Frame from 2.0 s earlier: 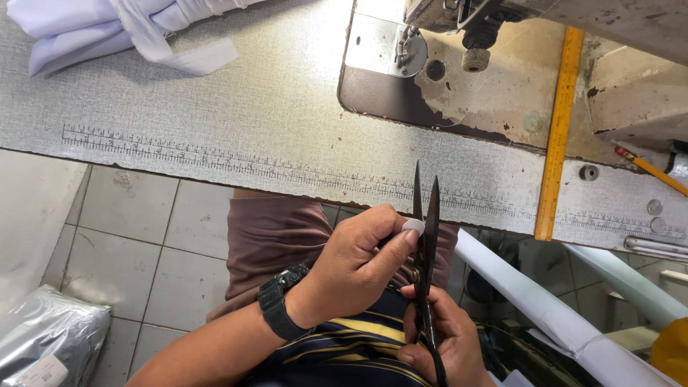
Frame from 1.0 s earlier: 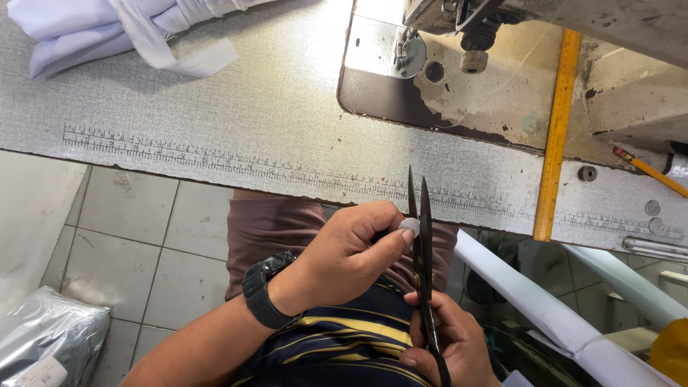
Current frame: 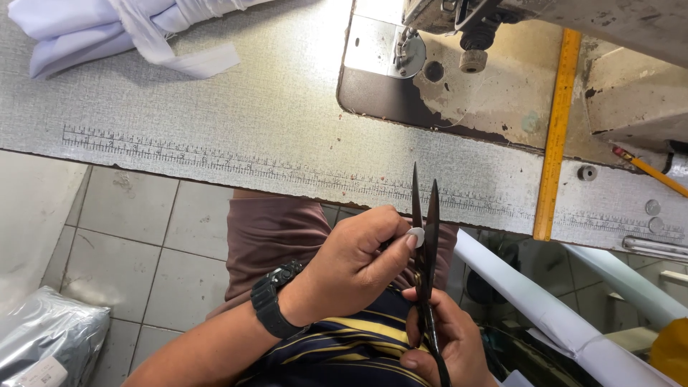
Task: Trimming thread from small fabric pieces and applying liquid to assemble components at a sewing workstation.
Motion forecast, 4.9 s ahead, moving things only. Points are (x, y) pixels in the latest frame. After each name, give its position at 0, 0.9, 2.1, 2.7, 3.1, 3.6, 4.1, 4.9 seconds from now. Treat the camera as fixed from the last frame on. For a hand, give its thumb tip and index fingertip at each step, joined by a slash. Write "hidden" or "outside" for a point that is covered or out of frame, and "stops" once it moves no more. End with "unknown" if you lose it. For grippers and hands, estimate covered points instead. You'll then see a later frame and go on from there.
black tailor's scissors: (424, 282) (424, 279) (424, 281) (423, 283) (423, 282) (423, 283) (422, 282) (513, 252)
small round white fabric piece: (416, 236) (414, 228) (412, 227) (410, 225) (409, 223) (409, 221) (406, 221) (421, 273)
left hand: (413, 237)/(401, 254) (418, 243)/(405, 247) (411, 231)/(395, 248) (407, 225)/(393, 242) (407, 224)/(393, 242) (403, 221)/(394, 238) (401, 218)/(391, 234) (410, 278)/(406, 278)
right hand: (405, 350)/(405, 293) (398, 348)/(408, 296) (401, 347)/(410, 297) (401, 349)/(410, 298) (401, 349)/(410, 299) (400, 348)/(410, 300) (400, 348)/(411, 303) (434, 291)/(464, 259)

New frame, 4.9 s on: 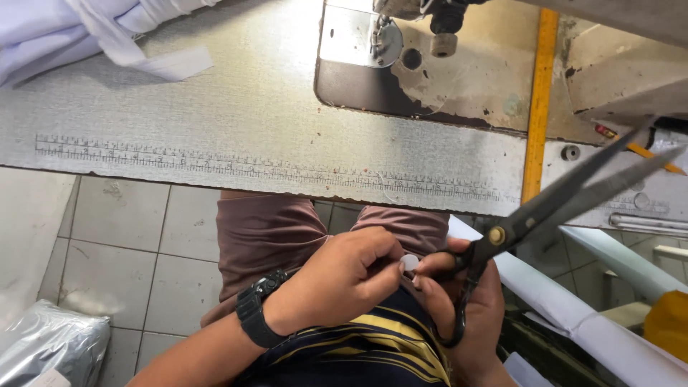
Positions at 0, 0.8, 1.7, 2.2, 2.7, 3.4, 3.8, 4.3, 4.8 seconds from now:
black tailor's scissors: (499, 235) (492, 228) (471, 223) (477, 223) (478, 221) (477, 220) (474, 215) (489, 212) (488, 215)
left hand: (397, 268)/(393, 268) (388, 261)/(411, 243) (400, 262)/(423, 249) (406, 259)/(423, 251) (400, 269)/(422, 243) (395, 259)/(421, 245) (408, 264)/(424, 242) (389, 261)/(420, 243) (412, 268)/(409, 267)
right hand: (423, 279)/(452, 245) (426, 270)/(450, 237) (414, 266)/(440, 234) (421, 266)/(446, 235) (421, 265)/(445, 234) (421, 265)/(444, 234) (416, 263)/(438, 231) (428, 262)/(445, 232) (430, 266)/(442, 236)

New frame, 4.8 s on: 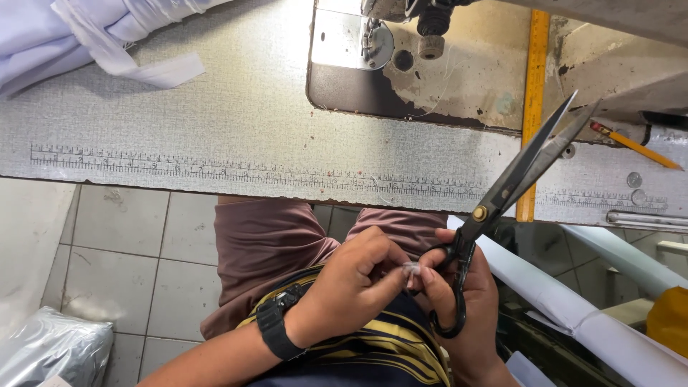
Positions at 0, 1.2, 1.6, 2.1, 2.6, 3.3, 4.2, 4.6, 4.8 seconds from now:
black tailor's scissors: (482, 215) (476, 187) (512, 185) (441, 223) (449, 226) (382, 279) (382, 282) stops
small round white fabric piece: (412, 268) (354, 241) (367, 245) (376, 268) (388, 268) (353, 226) stops
small black cylindrical die: hidden (325, 250) (338, 249) hidden hidden (320, 228) stops
left hand: (407, 269)/(403, 269) (359, 244)/(345, 254) (370, 248)/(356, 255) (373, 276)/(357, 277) (384, 269)/(373, 274) (352, 224)/(337, 237) (352, 221)/(336, 233) stops
right hand: (424, 267)/(437, 237) (452, 238)/(489, 171) (474, 248)/(492, 202) (390, 277)/(421, 224) (391, 276)/(427, 223) (378, 353)/(386, 275) (381, 357)/(389, 277) (383, 356)/(392, 280) (388, 359)/(387, 280)

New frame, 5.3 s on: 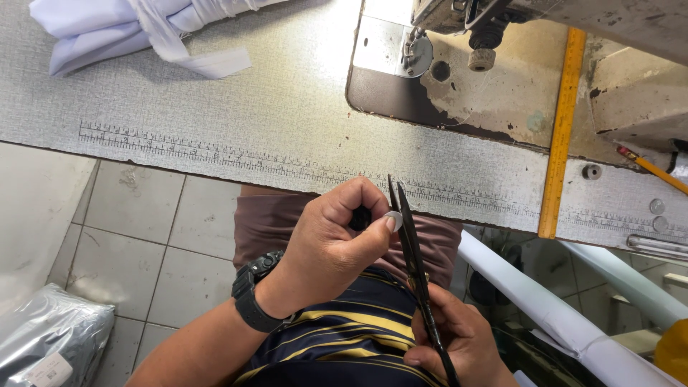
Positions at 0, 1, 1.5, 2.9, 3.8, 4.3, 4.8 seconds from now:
black tailor's scissors: (417, 282) (518, 174) (530, 105) (535, 94) stops
small round white fabric piece: (393, 220) (379, 113) (372, 68) (411, 162) (541, 214) (483, 234) (464, 239)
small black cylindrical die: (360, 218) hidden hidden hidden hidden (474, 111) (474, 111)
left hand: (394, 220)/(380, 229) (384, 136)/(374, 138) (364, 60)/(359, 74) (407, 158)/(410, 164) (513, 110)/(506, 111) (478, 241)/(491, 222) (467, 245)/(468, 229)
right hand: (406, 357)/(418, 281) (487, 214)/(528, 160) (529, 185)/(547, 139) (420, 162)/(422, 147) (555, 220)/(550, 218) (489, 235)/(484, 243) (473, 239)/(464, 245)

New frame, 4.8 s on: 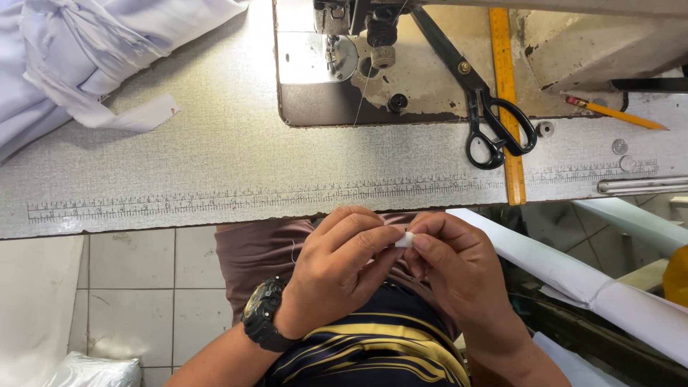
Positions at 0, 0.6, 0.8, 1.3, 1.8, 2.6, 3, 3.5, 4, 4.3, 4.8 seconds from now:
small round white fabric piece: (404, 240) (404, 237) (404, 233) (411, 234) (409, 234) (417, 241) (416, 240) (409, 240) (410, 249) (413, 261) (410, 257)
left hand: (402, 248)/(399, 232) (398, 240)/(404, 236) (400, 232)/(402, 240) (405, 233)/(407, 242) (405, 232)/(407, 244) (414, 251)/(414, 251) (411, 252)/(413, 253) (408, 246)/(405, 253) (402, 255)/(401, 256) (405, 265)/(402, 268) (395, 265)/(396, 268)
right hand: (418, 235)/(412, 242) (414, 238)/(414, 237) (413, 233)/(413, 236) (415, 238)/(418, 236) (414, 238)/(417, 235) (425, 250)/(426, 248) (426, 250)/(424, 247) (412, 252)/(419, 253) (418, 254)/(414, 251) (418, 264)/(421, 261) (413, 264)/(413, 260)

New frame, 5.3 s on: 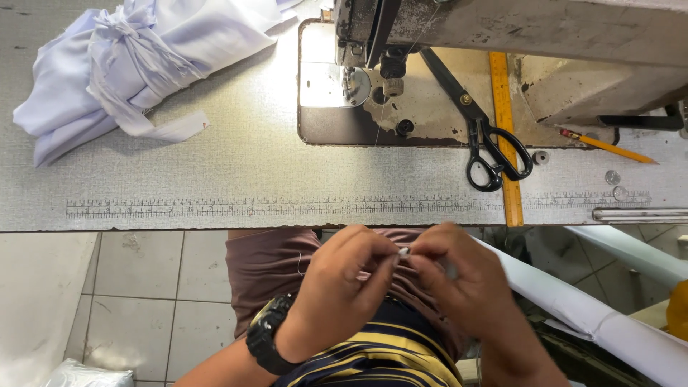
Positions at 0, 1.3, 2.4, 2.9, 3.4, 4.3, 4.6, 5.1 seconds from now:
black tailor's scissors: (466, 100) (419, 292) (419, 290) (423, 291) (419, 292) (398, 292) stops
small round white fabric piece: (404, 252) (366, 228) (361, 230) (360, 230) (360, 229) (368, 244) stops
left hand: (393, 257)/(393, 255) (362, 230)/(364, 237) (357, 229)/(359, 240) (356, 228)/(359, 239) (358, 227)/(359, 238) (364, 243)/(362, 252) (364, 242)/(361, 251) (366, 239)/(366, 244)
right hand: (416, 260)/(412, 254) (445, 371)/(436, 291) (445, 370)/(441, 292) (438, 361)/(441, 291) (433, 362)/(436, 293) (415, 364)/(418, 290) (411, 361)/(414, 290) (411, 360)/(414, 289)

